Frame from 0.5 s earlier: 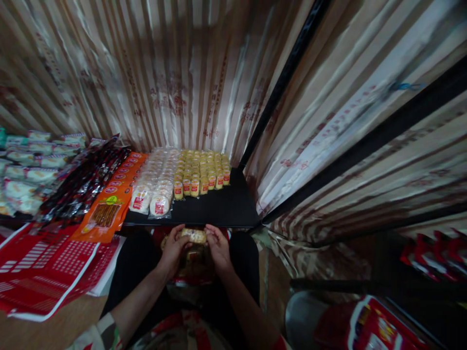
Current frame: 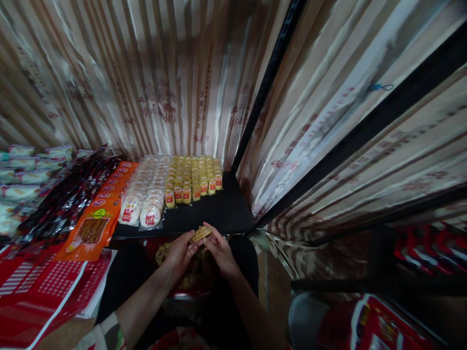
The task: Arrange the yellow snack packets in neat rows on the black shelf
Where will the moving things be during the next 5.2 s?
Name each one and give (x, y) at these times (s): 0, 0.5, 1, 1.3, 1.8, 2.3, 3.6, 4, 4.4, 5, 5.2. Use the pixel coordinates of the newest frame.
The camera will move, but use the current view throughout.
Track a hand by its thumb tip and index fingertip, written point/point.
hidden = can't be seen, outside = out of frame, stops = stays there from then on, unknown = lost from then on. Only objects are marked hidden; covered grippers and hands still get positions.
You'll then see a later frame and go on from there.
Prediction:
yellow snack packet with red label: (201, 234) (216, 222) (217, 213) (223, 202) (224, 187) stops
left hand: (193, 230)/(195, 230) (213, 227)/(213, 225) (215, 214)/(220, 207) (223, 202)/(224, 193) (219, 203)/(222, 192) (214, 205)/(218, 193) (223, 196)/(224, 190) stops
right hand: (205, 239)/(204, 224) (220, 220)/(219, 221) (223, 216)/(224, 203) (226, 206)/(225, 200) (225, 190)/(225, 187) (222, 187)/(222, 184) (226, 185)/(225, 182) (230, 176)/(228, 174) (227, 173)/(221, 171) (228, 165)/(216, 169) (231, 167)/(221, 169)

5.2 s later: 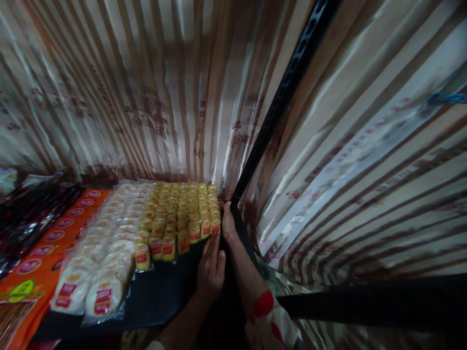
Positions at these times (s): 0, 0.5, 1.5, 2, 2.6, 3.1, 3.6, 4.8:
yellow snack packet with red label: hidden hidden hidden hidden hidden outside (168, 348) (236, 224)
left hand: (220, 253)/(220, 235) (218, 290)/(226, 271) unknown
right hand: (230, 202)/(217, 200) (251, 278)/(238, 256) outside/(154, 346) (159, 345)/(153, 326) unknown

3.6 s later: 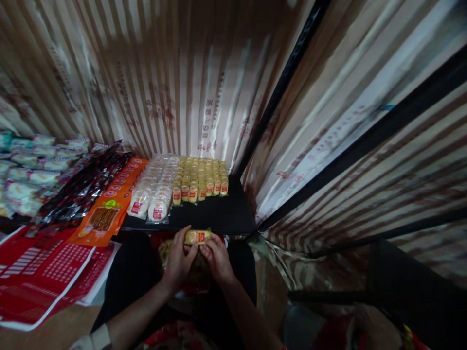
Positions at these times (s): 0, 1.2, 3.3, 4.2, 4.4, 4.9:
yellow snack packet with red label: (198, 237) (240, 187) (230, 169) stops
left hand: (193, 243)/(191, 228) (240, 191)/(242, 186) (245, 188)/(247, 185) (178, 260)/(185, 256) (178, 258)/(185, 256) unknown
right hand: (207, 238)/(205, 235) (242, 191)/(243, 186) (237, 175)/(235, 174) (187, 260)/(182, 257) (188, 262)/(182, 257) (191, 248)/(187, 243)

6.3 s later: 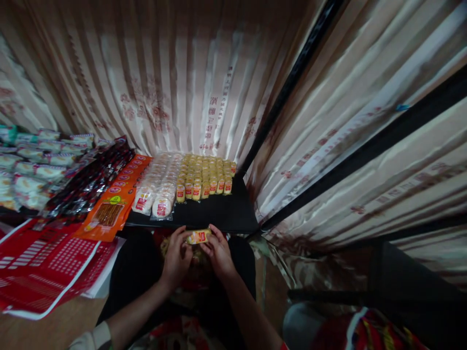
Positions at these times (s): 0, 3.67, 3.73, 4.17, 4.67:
yellow snack packet with red label: (198, 236) (234, 171) stops

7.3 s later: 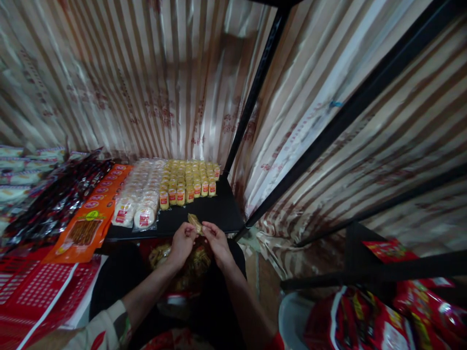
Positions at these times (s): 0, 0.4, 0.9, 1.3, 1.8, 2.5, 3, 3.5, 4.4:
yellow snack packet with red label: (195, 225) (205, 214) (220, 193) (224, 182) (223, 184) (223, 174) (219, 175) stops
left hand: (198, 230)/(195, 230) (198, 217)/(199, 215) (214, 194)/(216, 193) (224, 190)/(225, 187) (221, 185)/(219, 183) (219, 200)/(225, 194) (217, 205)/(222, 200) (218, 206)/(221, 203) (219, 206)/(221, 204)
right hand: (203, 226)/(202, 223) (208, 226)/(207, 213) (219, 201)/(217, 199) (226, 190)/(226, 188) (229, 185)/(231, 182) (224, 177)/(225, 172) (218, 179)/(221, 172) stops

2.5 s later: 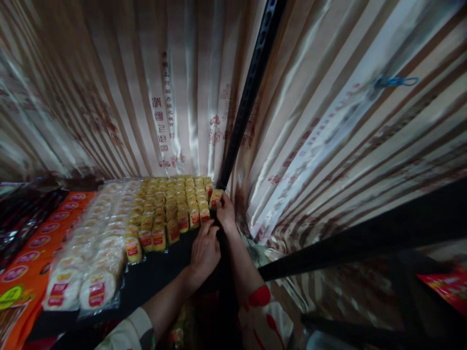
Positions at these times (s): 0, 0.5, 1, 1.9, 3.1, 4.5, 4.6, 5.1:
yellow snack packet with red label: hidden hidden hidden hidden hidden hidden (164, 321) outside
left hand: (212, 240)/(221, 229) (210, 245)/(217, 235) (212, 245)/(217, 238) (213, 245)/(217, 239) (139, 345)/(145, 346) (159, 317)/(165, 312) (153, 331)/(161, 321) outside
right hand: (217, 200)/(218, 192) (210, 201)/(214, 190) (209, 201)/(212, 190) (211, 200)/(212, 192) outside (176, 311)/(175, 305) (180, 313)/(180, 306) outside/(186, 328)

